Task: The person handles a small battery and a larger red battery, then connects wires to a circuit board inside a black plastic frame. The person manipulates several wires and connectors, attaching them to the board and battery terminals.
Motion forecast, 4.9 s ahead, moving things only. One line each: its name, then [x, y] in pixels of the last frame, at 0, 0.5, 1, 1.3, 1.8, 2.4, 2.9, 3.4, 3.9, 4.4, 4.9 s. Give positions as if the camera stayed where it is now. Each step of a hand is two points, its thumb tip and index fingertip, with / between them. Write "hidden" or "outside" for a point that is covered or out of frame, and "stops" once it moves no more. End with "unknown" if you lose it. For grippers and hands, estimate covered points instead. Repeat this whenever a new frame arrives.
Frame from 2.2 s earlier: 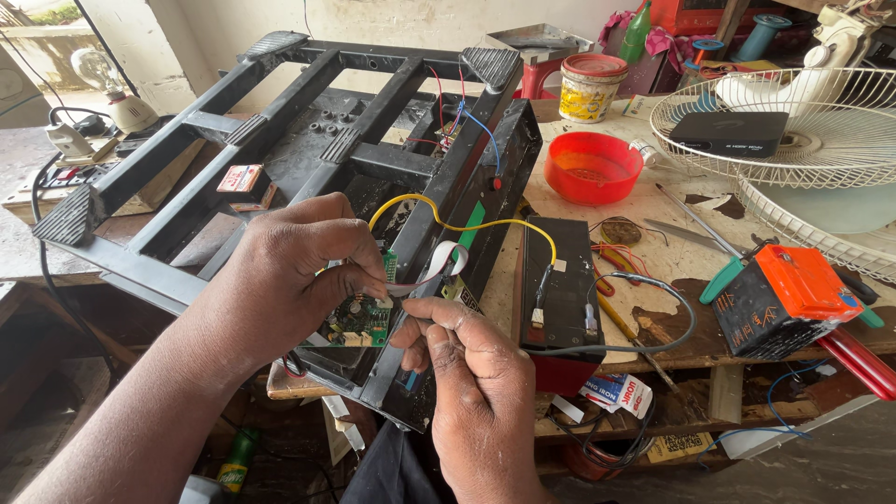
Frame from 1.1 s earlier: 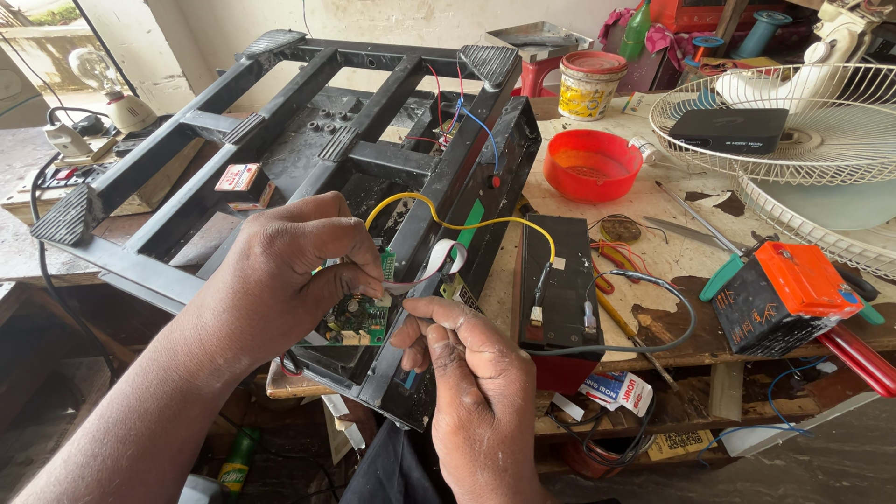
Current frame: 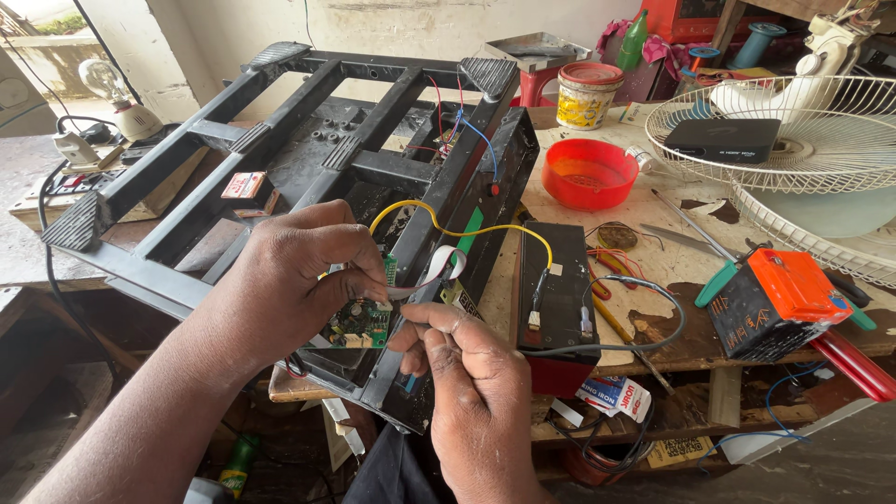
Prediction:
dark grey wire: [664, 342] [668, 352] [669, 352] [673, 353] [666, 357] [666, 354] [667, 356] [668, 353] [668, 352] [685, 358] [693, 357]
right hand: [431, 329]/[404, 309] [442, 340]/[418, 318] [434, 343]/[411, 320] [440, 339]/[418, 315] [426, 346]/[404, 322] [430, 342]/[405, 319] [429, 342]/[405, 318] [435, 336]/[410, 313] [431, 339]/[406, 319] [464, 338]/[444, 311] [497, 335]/[482, 301]

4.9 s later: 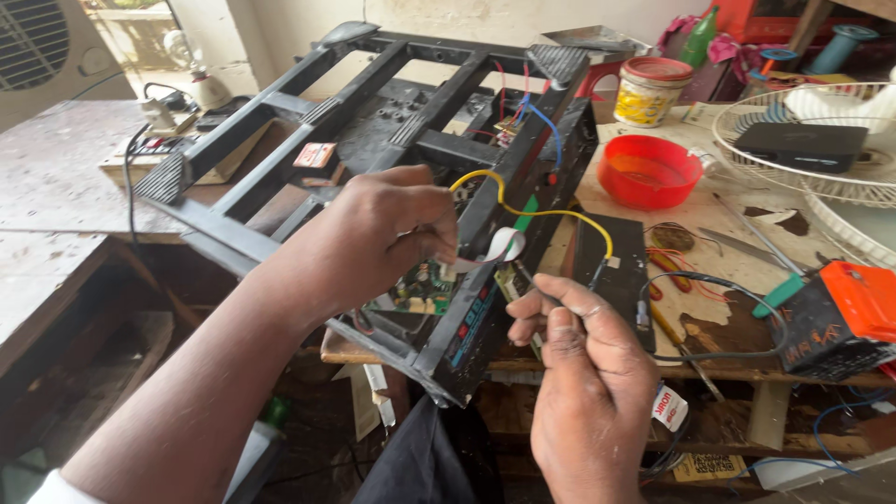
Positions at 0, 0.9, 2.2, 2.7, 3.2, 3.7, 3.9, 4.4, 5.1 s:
yellow wire: [510, 209] [516, 208] [519, 211] [535, 276] [542, 279] [538, 281] [541, 284] [525, 287] [531, 290]
dark grey wire: [756, 353] [696, 385] [687, 426] [724, 401] [751, 402] [738, 411] [729, 414] [724, 424] [703, 460]
left hand: [441, 246]/[443, 244] [455, 252]/[447, 241] [451, 239]/[461, 200] [544, 473]/[545, 425] [527, 491]/[551, 437] [520, 483]/[537, 432] [523, 479]/[523, 435] [510, 493]/[517, 450] [493, 462]/[504, 408]
right hand: [551, 314]/[539, 280] [491, 320]/[475, 295] [560, 397]/[549, 383] [593, 408]/[568, 403] [601, 412]/[565, 412] [601, 429]/[593, 412] [610, 443]/[590, 426] [590, 437]/[584, 443] [523, 470]/[520, 453]

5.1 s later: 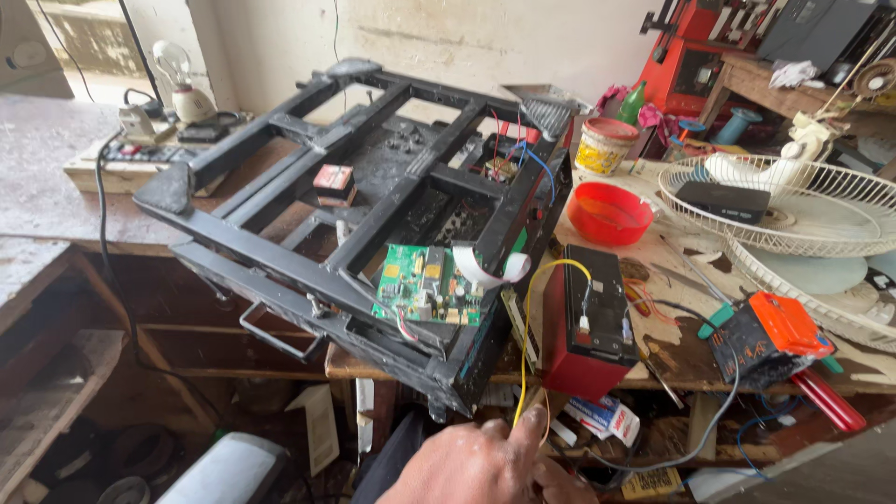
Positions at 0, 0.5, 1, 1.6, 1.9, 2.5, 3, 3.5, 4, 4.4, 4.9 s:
green circuit board: [430, 284] [430, 284] [442, 289] [455, 300] [455, 301] [449, 299] [449, 273] [452, 269] [412, 295] stops
yellow wire: [526, 308] [527, 315] [517, 353] stops
multicolour wire harness with connector: [644, 301] [644, 301] [644, 301] [644, 301] [644, 301] [644, 301] [644, 292] [745, 209] [645, 300] [481, 449] [394, 382]
left hand: [520, 455]/[525, 407] [526, 454]/[526, 403] [467, 318]/[482, 260] [460, 335]/[463, 282] [465, 327]/[466, 281] [466, 328]/[465, 284] [471, 338]/[463, 306] [473, 323]/[469, 290] [360, 274]/[307, 109] [294, 469]/[366, 299] [369, 427]/[368, 379]
right hand: [518, 477]/[512, 463] [503, 483]/[498, 452] [463, 499]/[457, 468] outside/[463, 498] outside [739, 279]/[744, 246] [645, 293]/[656, 292] [775, 218]/[776, 217] [798, 201]/[782, 199] [607, 337]/[597, 331] [589, 334]/[577, 339]

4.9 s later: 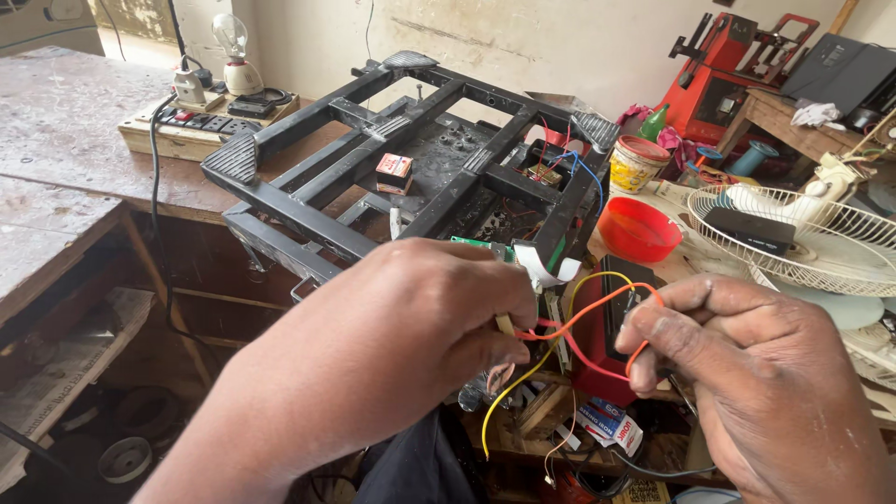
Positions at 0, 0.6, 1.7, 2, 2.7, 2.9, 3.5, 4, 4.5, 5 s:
multicolour wire harness with connector: [539, 333] [520, 408] [503, 418] [500, 427] [562, 287] [527, 275] [580, 265] [585, 262] [628, 256] [764, 247]
left hand: [532, 361]/[525, 326] [501, 401]/[478, 380] [500, 392]/[490, 368] [487, 414]/[470, 386] [530, 291]/[522, 290] [521, 292]/[519, 286] [463, 229]/[472, 211] [452, 255]/[469, 219] [443, 254]/[471, 217] [461, 261]/[480, 225]
right hand: [662, 321]/[647, 326] [597, 377]/[584, 332] [515, 397]/[504, 394] [511, 400]/[513, 392] [563, 296]/[568, 268] [549, 300]/[552, 282] [569, 279]/[564, 267] [584, 275]/[577, 269] [621, 270]/[617, 260] [760, 257]/[754, 262]

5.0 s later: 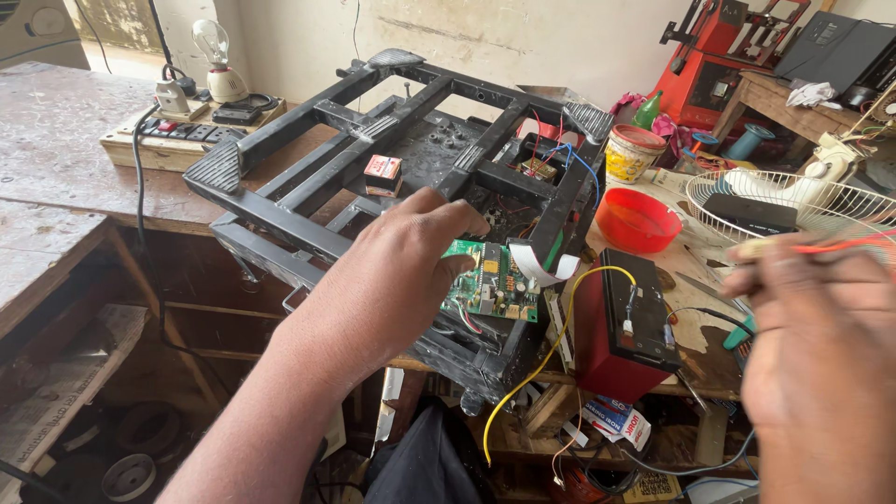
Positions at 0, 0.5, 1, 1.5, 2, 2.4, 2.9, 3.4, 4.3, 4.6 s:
multicolour wire harness with connector: [805, 249] [780, 246] [678, 253] [500, 289] [489, 288] [489, 290] [486, 290] [481, 308] [476, 316] [475, 316]
left hand: [461, 267]/[480, 228] [486, 306]/[489, 239] [483, 282]/[499, 241] [493, 284]/[498, 253] [504, 257]/[501, 248] [500, 282]/[505, 269] [493, 298]/[488, 281] [473, 306]/[488, 289] [480, 313]/[484, 297] [474, 309]/[485, 296]
right hand: [777, 248]/[771, 254] [744, 254]/[740, 259] [654, 263]/[644, 260] [525, 299]/[525, 286] [525, 300]/[525, 286] [530, 302]/[526, 285] [529, 305]/[526, 292] [531, 310]/[517, 297] [531, 313]/[522, 298] [543, 295]/[532, 285]

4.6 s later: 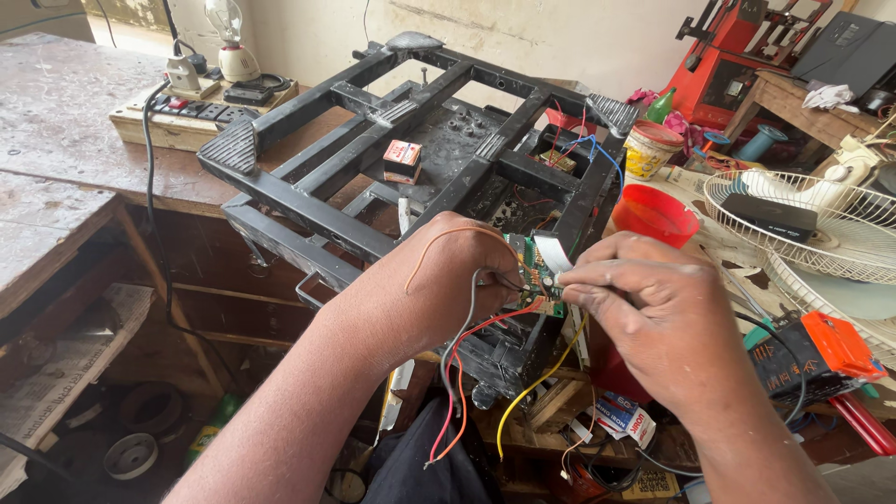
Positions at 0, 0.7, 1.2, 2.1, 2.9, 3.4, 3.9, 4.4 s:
green circuit board: [532, 273] [525, 270] [527, 271] [531, 276] [539, 287] [540, 290] stops
multicolour wire harness with connector: [504, 309] [501, 311] [500, 312] [497, 319] [511, 332] [519, 333] [532, 327] [536, 326]
left hand: [503, 303]/[515, 289] [505, 302]/[508, 292] [505, 306]/[510, 291] [502, 311]/[510, 294] [544, 291]/[536, 272] [545, 286]/[532, 270] [546, 282]/[540, 273] [547, 287]/[545, 273]
right hand: [574, 291]/[564, 280] [556, 307]/[545, 291] [553, 307]/[550, 291] [591, 368]/[589, 349] [512, 479]/[490, 456] [570, 461]/[557, 421] [615, 414]/[581, 411] [613, 413]/[580, 417]

